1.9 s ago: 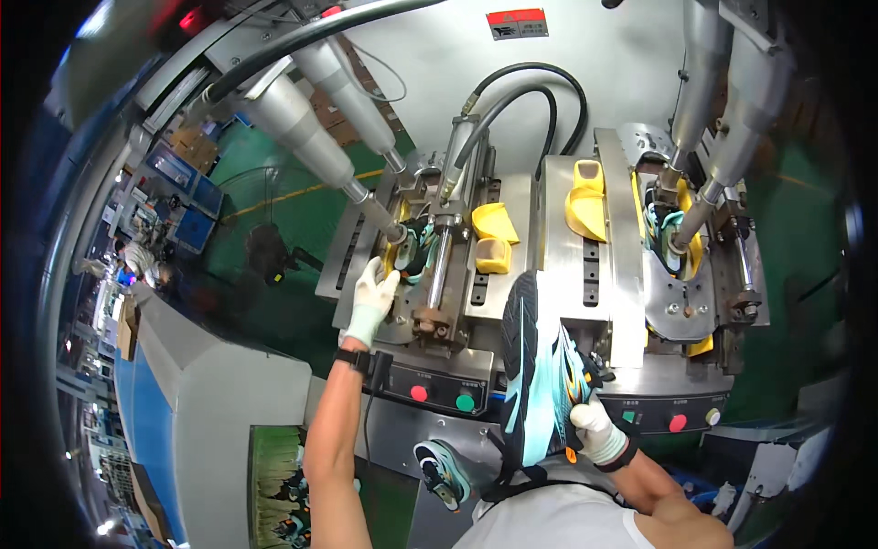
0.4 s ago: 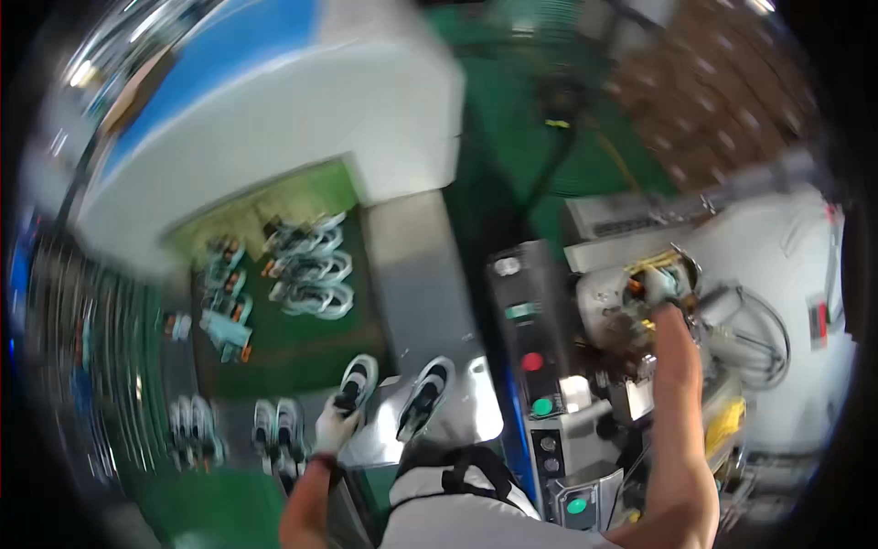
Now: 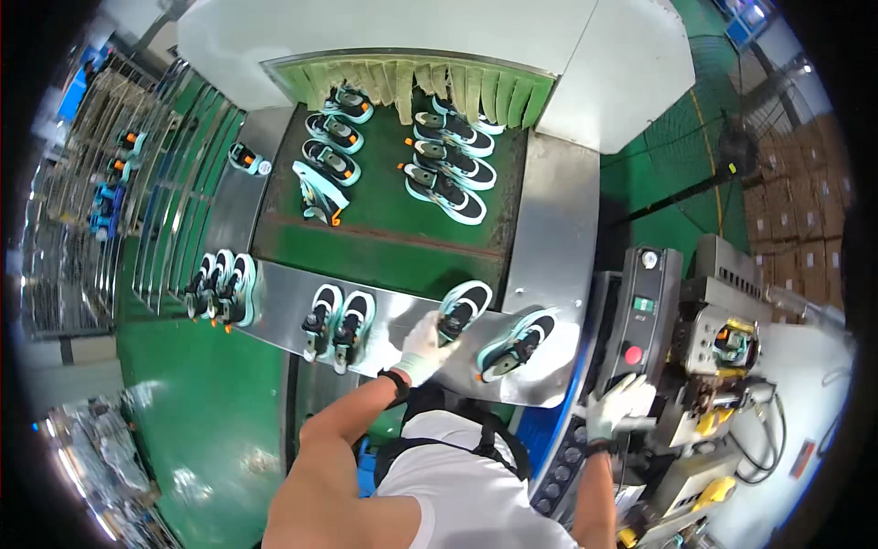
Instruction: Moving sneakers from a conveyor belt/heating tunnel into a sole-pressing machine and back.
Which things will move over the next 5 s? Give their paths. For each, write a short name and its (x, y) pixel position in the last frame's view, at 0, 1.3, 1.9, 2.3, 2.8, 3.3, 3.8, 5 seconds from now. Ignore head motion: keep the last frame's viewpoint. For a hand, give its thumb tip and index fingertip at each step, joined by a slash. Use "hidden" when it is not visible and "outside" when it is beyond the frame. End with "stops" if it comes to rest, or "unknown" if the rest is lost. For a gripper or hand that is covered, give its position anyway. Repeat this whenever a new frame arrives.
black and mint sneaker: (516, 346) outside outside stops
black and mint sneaker: (462, 312) outside outside stops
black and mint sneaker: (320, 194) hidden hidden (316, 188) (319, 210) (460, 318) (546, 507) outside
left hand: (457, 343)/(439, 313) outside (449, 545)/(460, 542) (335, 214)/(335, 206) (302, 222)/(296, 199) (463, 346)/(483, 334) (592, 539)/(618, 536) (658, 532)/(678, 514)
right hand: (609, 388)/(650, 371) outside outside (461, 484)/(479, 485) (494, 460)/(506, 458) (449, 368)/(475, 349) (541, 533)/(553, 515) outside

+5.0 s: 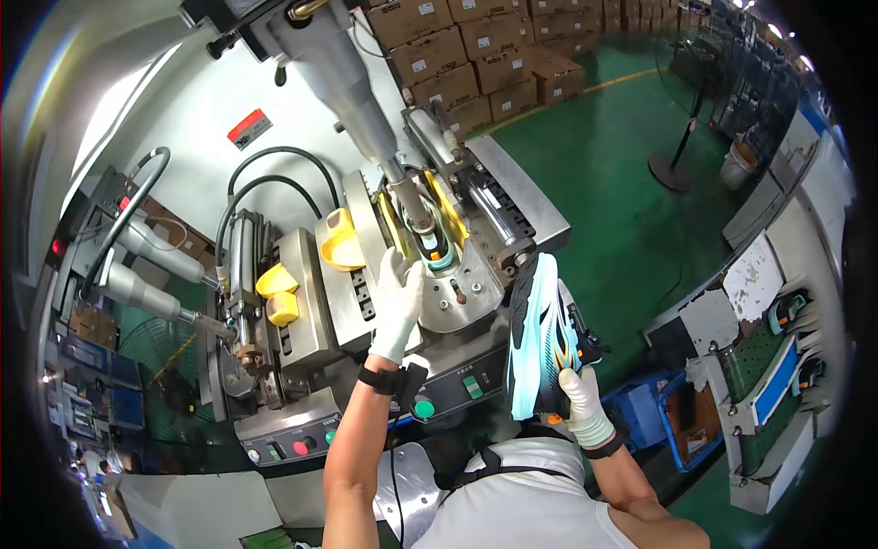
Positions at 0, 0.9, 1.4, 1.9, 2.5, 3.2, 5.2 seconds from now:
black and mint sneaker: hidden hidden hidden hidden hidden (226, 346) (384, 542)
black and mint sneaker: (431, 240) (438, 278) (399, 517) (399, 504) stops
black and mint sneaker: (546, 336) (538, 318) (440, 240) (458, 206) (458, 206) (458, 206) hidden
black and mint sneaker: outside outside outside outside outside (337, 445) (263, 336)
left hand: (419, 266)/(393, 250) (412, 302)/(417, 296) (402, 534)/(396, 525) (418, 515)/(400, 516) outside (287, 466)/(262, 449) (423, 533)/(408, 544)
right hand: (565, 372)/(552, 343) (540, 340)/(536, 319) (424, 245)/(437, 241) (456, 396)/(425, 368) (465, 461)/(447, 435) (382, 456)/(363, 432) (257, 332)/(262, 334)

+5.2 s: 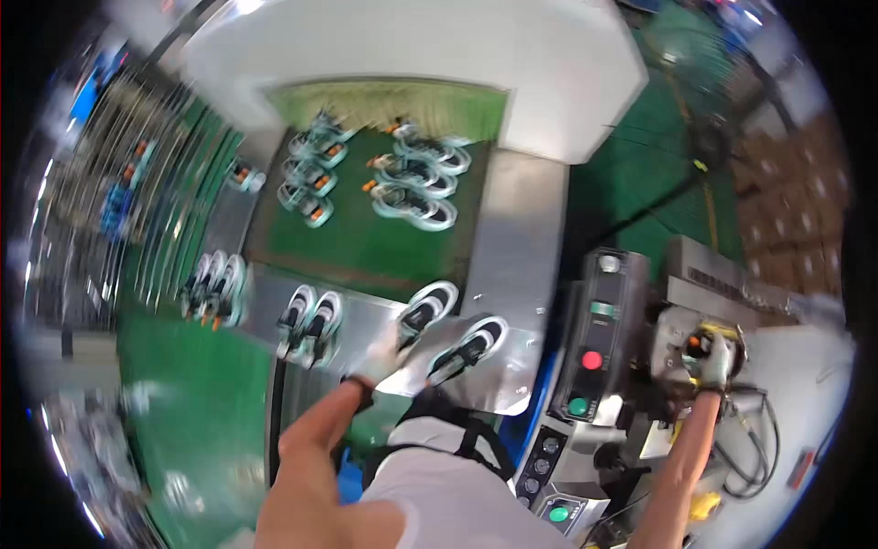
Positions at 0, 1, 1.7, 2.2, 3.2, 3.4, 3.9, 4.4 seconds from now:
black and mint sneaker: (427, 312) (484, 381) outside outside stops
black and mint sneaker: (468, 350) (489, 419) outside outside hidden hidden hidden hidden
black and mint sneaker: (305, 205) (305, 205) hidden hidden (304, 185) (311, 197) (308, 201) (332, 200)
left hand: (415, 349)/(406, 319) (428, 381)/(444, 355) outside outside (289, 167)/(286, 170) (303, 189)/(296, 186) (411, 228)/(409, 218) (330, 184)/(327, 173)
right hand: (715, 335)/(710, 336) (467, 419)/(465, 423) outside outside (450, 419)/(468, 415) (438, 362)/(459, 347) (448, 437)/(467, 432) (463, 475)/(478, 473)

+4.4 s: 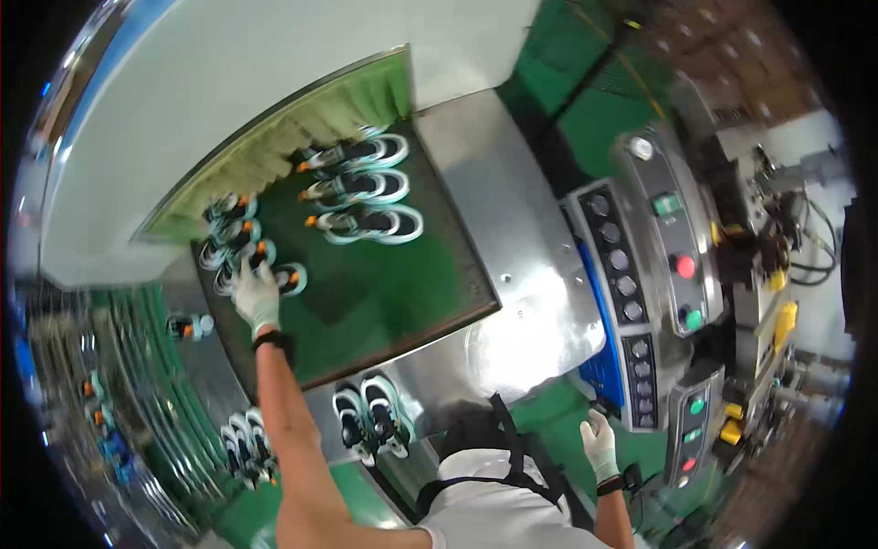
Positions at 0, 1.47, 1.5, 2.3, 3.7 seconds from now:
black and mint sneaker: hidden (724, 346) (719, 344) (645, 395) (523, 336)
black and mint sneaker: (274, 281) (675, 496) (671, 496) (733, 346) hidden
black and mint sneaker: (366, 224) hidden hidden hidden (472, 319)
left hand: (259, 267)/(248, 258) (728, 360)/(730, 333) (724, 357)/(726, 329) (632, 402)/(642, 363) (466, 346)/(451, 310)
right hand: (585, 421)/(593, 408) (654, 506)/(662, 493) (648, 507)/(655, 495) (721, 337)/(723, 347) (573, 382)/(573, 367)

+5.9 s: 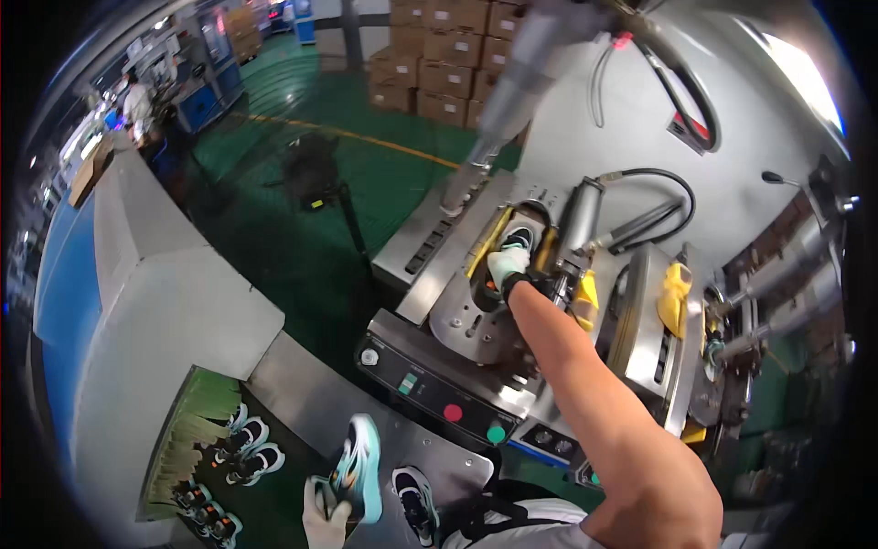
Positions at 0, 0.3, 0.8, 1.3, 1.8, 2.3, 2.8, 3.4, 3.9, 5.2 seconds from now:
black and mint sneaker: (416, 504) (416, 504) (416, 504) (409, 503) outside hidden hidden hidden hidden hidden
black and mint sneaker: (357, 469) (355, 506) (370, 520) (344, 519) outside outside hidden hidden hidden hidden
black and mint sneaker: (516, 247) (535, 243) (489, 253) stops
black and mint sneaker: (226, 530) (226, 530) (226, 530) (226, 530) (226, 530) (226, 530) (226, 530) (240, 544) outside (731, 505)
left hand: (348, 488)/(329, 462) (377, 539)/(346, 530) (397, 528)/(368, 522) (359, 541)/(344, 528) outside outside (554, 537)/(554, 524) (235, 541)/(226, 544) (313, 547)/(307, 541) (687, 367)/(677, 336)
right hand: (523, 236)/(527, 234) (489, 247)/(490, 252) (489, 417)/(489, 386) (416, 506)/(424, 488) outside unknown

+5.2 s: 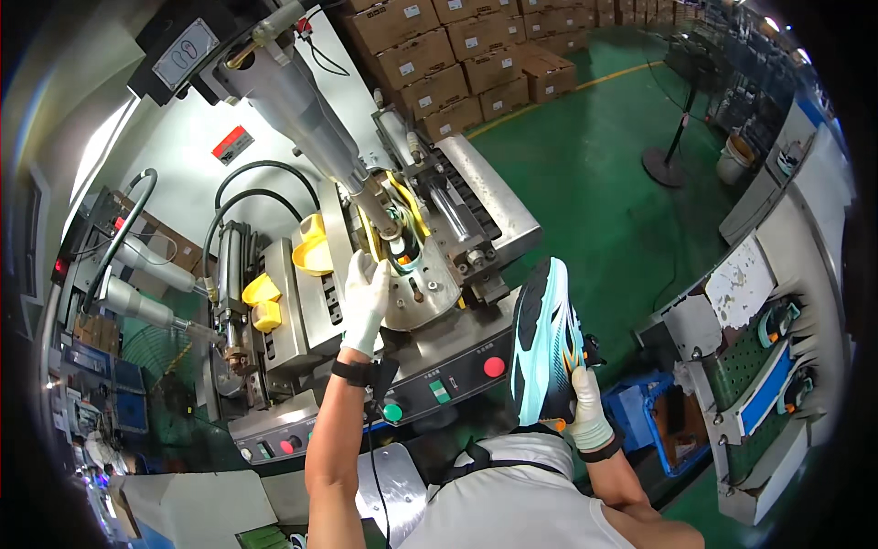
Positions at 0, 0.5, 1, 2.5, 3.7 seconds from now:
black and mint sneaker: (401, 240) (419, 241) (409, 279) (398, 511) (398, 511)
black and mint sneaker: (549, 343) (540, 334) (488, 328) hidden (346, 243)
black and mint sneaker: hidden hidden hidden outside (318, 387)
left hand: (385, 264)/(361, 252) (416, 252)/(389, 245) (387, 292)/(395, 285) outside (241, 400)/(226, 391)
right hand: (582, 370)/(545, 342) (560, 371)/(545, 341) (527, 348)/(526, 320) (457, 464)/(435, 439) (377, 407)/(367, 388)

